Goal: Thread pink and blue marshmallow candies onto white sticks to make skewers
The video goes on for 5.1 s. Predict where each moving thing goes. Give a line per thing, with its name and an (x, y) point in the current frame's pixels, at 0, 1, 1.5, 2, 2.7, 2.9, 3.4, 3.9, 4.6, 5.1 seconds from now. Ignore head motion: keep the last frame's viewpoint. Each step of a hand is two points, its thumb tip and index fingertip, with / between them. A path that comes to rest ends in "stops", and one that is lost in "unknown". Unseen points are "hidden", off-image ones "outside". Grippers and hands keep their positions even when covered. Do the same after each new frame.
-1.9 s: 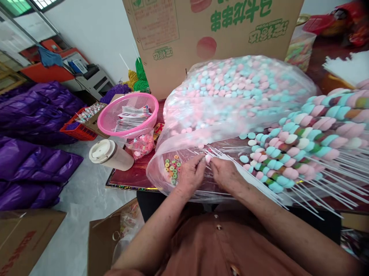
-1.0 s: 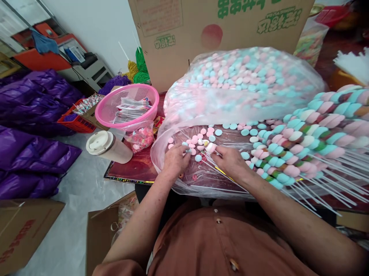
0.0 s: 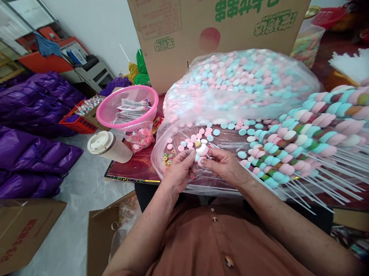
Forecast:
white stick threaded with marshmallows: (202, 152) (200, 151) (203, 149) (208, 168) (203, 165) (199, 167) (202, 170) (207, 166) (199, 174) (200, 173)
pale blue marshmallow: (190, 153) (195, 158) (197, 160) (191, 157) (198, 159) (198, 159) (199, 160) (200, 160) (191, 167) (192, 166)
pink marshmallow: (201, 161) (199, 163) (201, 164) (195, 158) hidden hidden hidden (204, 163) (194, 170) (195, 168)
left hand: (199, 152)/(198, 154) (197, 160)/(197, 157) (204, 164)/(200, 157) (196, 159)/(192, 153) (199, 166)/(200, 158) (189, 150)/(195, 150) (195, 157)/(200, 162) (184, 159)/(183, 153) (187, 166)/(187, 161) (180, 175)/(181, 176)
right hand: (200, 161)/(196, 159) (199, 161)/(201, 164) (201, 158)/(202, 162) (215, 176)/(215, 183) (207, 173)/(203, 177) (203, 172)/(205, 182) (207, 181)/(206, 186) (210, 173)/(216, 184) (205, 181)/(205, 188) (205, 179)/(212, 191)

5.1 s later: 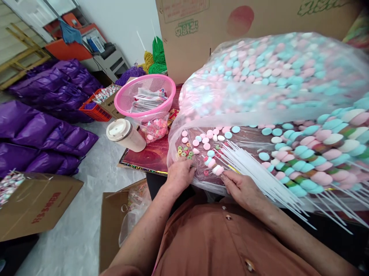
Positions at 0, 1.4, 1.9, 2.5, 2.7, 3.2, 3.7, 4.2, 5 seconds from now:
white stick threaded with marshmallows: (217, 169) (210, 168) (217, 171) (219, 165) (224, 166) (222, 169) (224, 168) (218, 170) (217, 165)
left hand: (194, 169)/(195, 170) (195, 148)/(198, 150) (213, 156)/(215, 160) (188, 157)/(191, 156) (190, 160)/(196, 154) (194, 155)/(192, 154) (199, 151)/(198, 152) (205, 155)/(203, 153) (206, 164)/(214, 155)
right hand: (222, 177)/(228, 190) (216, 175)/(222, 190) (221, 177)/(216, 181) (224, 171)/(229, 186) (227, 171)/(233, 187) (226, 174)/(232, 189) (229, 174)/(235, 188) (224, 176)/(225, 186) (223, 173)/(220, 178)

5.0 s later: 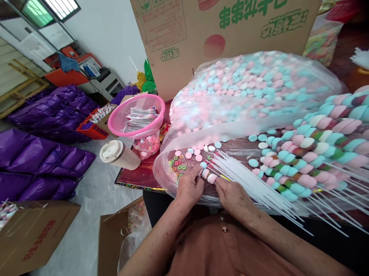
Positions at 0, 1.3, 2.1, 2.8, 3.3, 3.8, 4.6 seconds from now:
white stick threaded with marshmallows: (210, 177) (213, 179) (210, 179) (208, 170) outside hidden hidden
left hand: (199, 178)/(206, 168) (199, 167)/(199, 160) (201, 173)/(203, 168) (203, 151)/(202, 157) (201, 158)/(196, 155) (182, 160)/(185, 159) (186, 165)/(183, 165)
right hand: (217, 185)/(215, 190) (220, 187)/(217, 194) (218, 186)/(214, 190) (212, 186)/(206, 187) outside (269, 169)/(268, 177) (200, 167)/(200, 166)

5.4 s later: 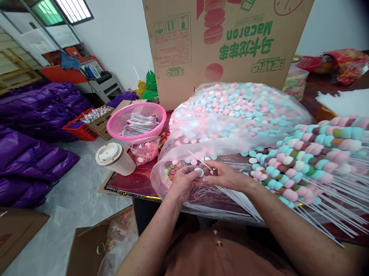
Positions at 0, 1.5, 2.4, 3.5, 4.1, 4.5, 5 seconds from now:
white stick threaded with marshmallows: (205, 164) (217, 168) (203, 180) (209, 193) (201, 192) (206, 190) (200, 189)
pale blue marshmallow: (199, 172) (200, 171) (195, 175) (210, 193) (202, 193) (207, 191) (202, 189)
left hand: (203, 172)/(200, 169) (206, 175)/(201, 168) (196, 178)/(197, 172) (176, 190)/(177, 187) (194, 193)/(196, 188) (178, 176)/(180, 174) (186, 180)/(183, 178)
right hand: (205, 175)/(203, 175) (204, 171)/(203, 174) (216, 191)/(209, 188) (214, 196)/(217, 205) (211, 199)/(208, 202) (213, 194)/(212, 201) (208, 193)/(207, 200)

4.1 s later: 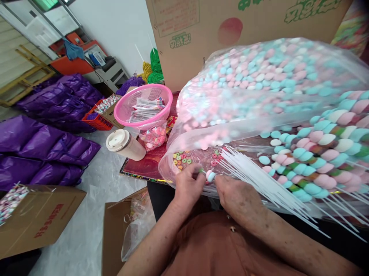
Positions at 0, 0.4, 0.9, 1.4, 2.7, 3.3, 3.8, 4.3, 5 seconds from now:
white stick threaded with marshmallows: (210, 176) (217, 174) (210, 173) (212, 170) (219, 154) (215, 161) (227, 152) (223, 150) (223, 167)
pale blue marshmallow: (212, 177) (218, 174) (212, 173) (214, 171) (220, 156) (217, 162) (228, 154) (224, 151) (226, 168)
pale blue marshmallow: hidden hidden hidden hidden hidden hidden (213, 161) (218, 158) (204, 153)
left hand: (204, 177)/(206, 172) (186, 160)/(188, 158) (195, 164)/(192, 162) (198, 167)/(200, 162) (211, 167)/(218, 161) (219, 161)/(219, 157) (217, 164)/(214, 157) (224, 161)/(219, 152) (210, 154)/(204, 150)
right hand: (222, 183)/(218, 186) (225, 178)/(223, 185) (219, 177)/(218, 184) (221, 177)/(219, 182) (217, 163)/(214, 162) (221, 168)/(214, 163) (223, 161)/(225, 160) (222, 158)/(222, 162) (235, 175)/(233, 182)

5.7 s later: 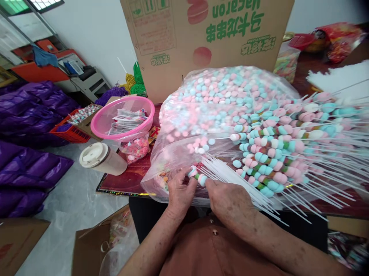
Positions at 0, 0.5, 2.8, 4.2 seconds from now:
white stick threaded with marshmallows: (201, 179) (198, 176) (222, 156) (218, 155)
pale blue marshmallow: (191, 172) (192, 173) (217, 148) (213, 146)
left hand: (193, 178)/(192, 169) (195, 177)/(194, 168) (184, 144)/(183, 139) (184, 165)/(186, 161)
right hand: (215, 189)/(209, 191) (210, 184)/(203, 184) (225, 167)/(223, 176) (220, 168)/(219, 176)

